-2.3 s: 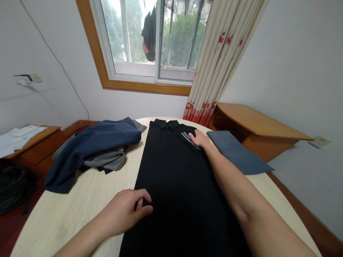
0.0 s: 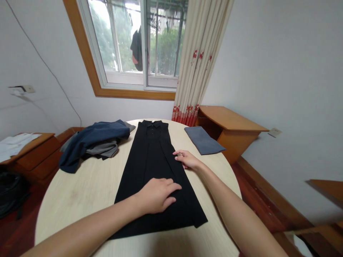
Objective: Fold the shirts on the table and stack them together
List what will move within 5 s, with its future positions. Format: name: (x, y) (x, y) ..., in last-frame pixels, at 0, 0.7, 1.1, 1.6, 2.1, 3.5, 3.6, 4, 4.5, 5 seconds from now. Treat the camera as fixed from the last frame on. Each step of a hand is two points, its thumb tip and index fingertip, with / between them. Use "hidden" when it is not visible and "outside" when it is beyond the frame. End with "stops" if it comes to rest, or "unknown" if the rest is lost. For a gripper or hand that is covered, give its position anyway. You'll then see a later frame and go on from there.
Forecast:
left hand: (174, 201)/(180, 192) (179, 198)/(179, 201) (174, 220)/(174, 226) (168, 235)/(169, 226) (172, 232)/(171, 227) (161, 194)/(162, 185) (161, 194)/(162, 185) (171, 214)/(173, 188) (171, 213)/(173, 187) (167, 199)/(174, 189)
right hand: (174, 158)/(173, 155) (173, 158)/(173, 158) (170, 157)/(171, 156) (168, 157)/(169, 155) (169, 158)/(169, 156) (174, 159)/(169, 153) (173, 158)/(168, 153) (163, 157)/(162, 149) (157, 136)/(161, 131) (158, 129)/(160, 125)

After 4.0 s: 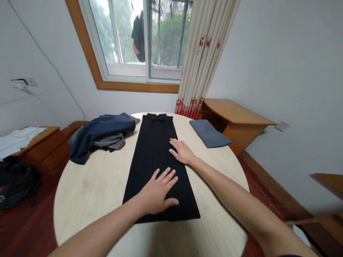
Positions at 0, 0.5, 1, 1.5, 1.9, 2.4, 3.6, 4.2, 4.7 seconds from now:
left hand: (179, 202)/(180, 179) (180, 201)/(180, 178) (174, 189)/(180, 179) (179, 201)/(180, 177) (179, 200)/(180, 177) (178, 195)/(181, 179) (154, 163)/(158, 161) (131, 163)/(141, 160) (130, 168)/(140, 170)
right hand: (169, 149)/(168, 141) (161, 128)/(165, 124) (162, 121)/(164, 118) (170, 118)/(169, 117) (163, 128)/(166, 124) (161, 121)/(166, 117) (176, 148)/(173, 143) (179, 154)/(174, 147) (183, 173)/(170, 164)

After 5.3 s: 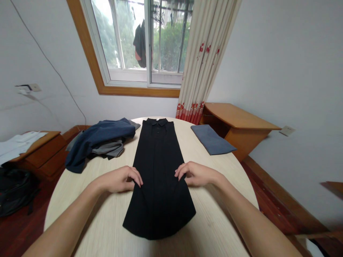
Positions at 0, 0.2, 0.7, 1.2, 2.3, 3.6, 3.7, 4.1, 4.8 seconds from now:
black polo shirt: (159, 175) (161, 182) (164, 180) (165, 180) (163, 166) (161, 164) (163, 164) (163, 163) (163, 161)
left hand: (136, 188)/(141, 192) (140, 203)/(143, 204) (143, 166)/(138, 173) (145, 158)/(137, 165) (142, 136)/(141, 134) (161, 183)/(160, 167) (159, 179)/(156, 163) (164, 153)/(162, 142) (140, 147)/(139, 141)
right hand: (181, 185)/(177, 185) (184, 192)/(185, 193) (181, 164)/(187, 172) (178, 154)/(182, 158) (174, 133)/(174, 134) (173, 170)/(176, 156) (174, 169)/(177, 156) (162, 147)/(162, 138) (186, 148)/(186, 142)

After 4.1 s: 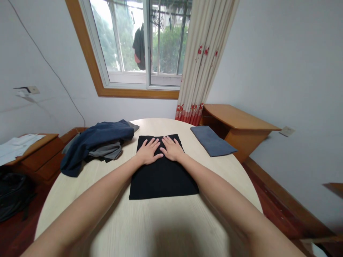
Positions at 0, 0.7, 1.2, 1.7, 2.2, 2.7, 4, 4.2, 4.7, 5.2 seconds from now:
black polo shirt: (162, 166) (162, 164) (162, 163) (164, 165) (163, 164) (160, 163) (156, 163) (153, 163) stops
left hand: (163, 156)/(161, 144) (139, 149)/(138, 143) (135, 180)/(144, 164) (138, 169)/(137, 172) (144, 166)/(141, 152) (139, 173)/(135, 157) (129, 163)/(131, 155) (158, 185)/(155, 165) (167, 202)/(173, 182) (164, 205)/(174, 191)
right hand: (161, 149)/(162, 140) (186, 150)/(186, 144) (187, 177)/(179, 160) (189, 160)/(191, 166) (181, 157)/(180, 147) (183, 166)/(182, 151) (180, 194)/(180, 191) (178, 176)/(176, 173) (182, 168)/(177, 170) (165, 169)/(159, 160)

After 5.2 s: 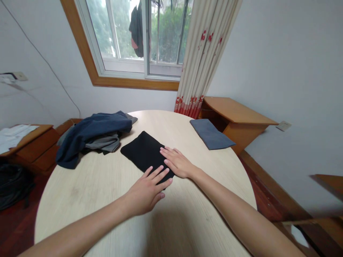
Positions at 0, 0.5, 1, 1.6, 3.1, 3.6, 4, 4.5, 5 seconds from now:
black polo shirt: (150, 155) (152, 158) (155, 157) (164, 166) (162, 166) (159, 160) (157, 151) (155, 168) (152, 179)
left hand: (163, 195)/(172, 182) (144, 163)/(148, 154) (137, 153)/(138, 147) (166, 174)/(162, 159) (142, 159)/(140, 157) (164, 191)/(168, 171) (134, 164)/(139, 152) (139, 159)/(138, 150) (138, 155)/(133, 149)
right hand: (164, 161)/(158, 152) (173, 153)/(170, 145) (155, 189)/(150, 175) (162, 167)/(158, 155) (179, 151)/(178, 144) (171, 160)/(168, 150) (178, 153)/(176, 150) (160, 180)/(161, 180) (166, 177)/(165, 178)

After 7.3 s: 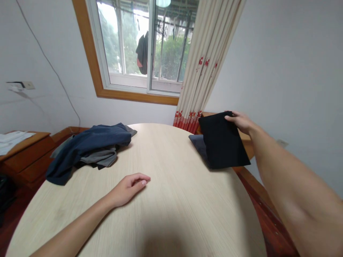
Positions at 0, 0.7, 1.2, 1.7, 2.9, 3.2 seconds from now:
black polo shirt: (223, 140) (213, 149) (212, 152) stops
navy blue shirt: (88, 143) (88, 143) (88, 143) (89, 141) (123, 152) (130, 164)
left hand: (148, 181)/(151, 181) (148, 191)/(153, 190) (118, 161)/(117, 154) (99, 152)/(98, 144) (131, 172)/(132, 174) (157, 215)/(146, 216)
right hand: (224, 118)/(223, 114) (196, 151)/(200, 146) (174, 169)/(175, 161) (175, 170)/(175, 162) (159, 184)/(154, 168) (170, 168)/(165, 159)

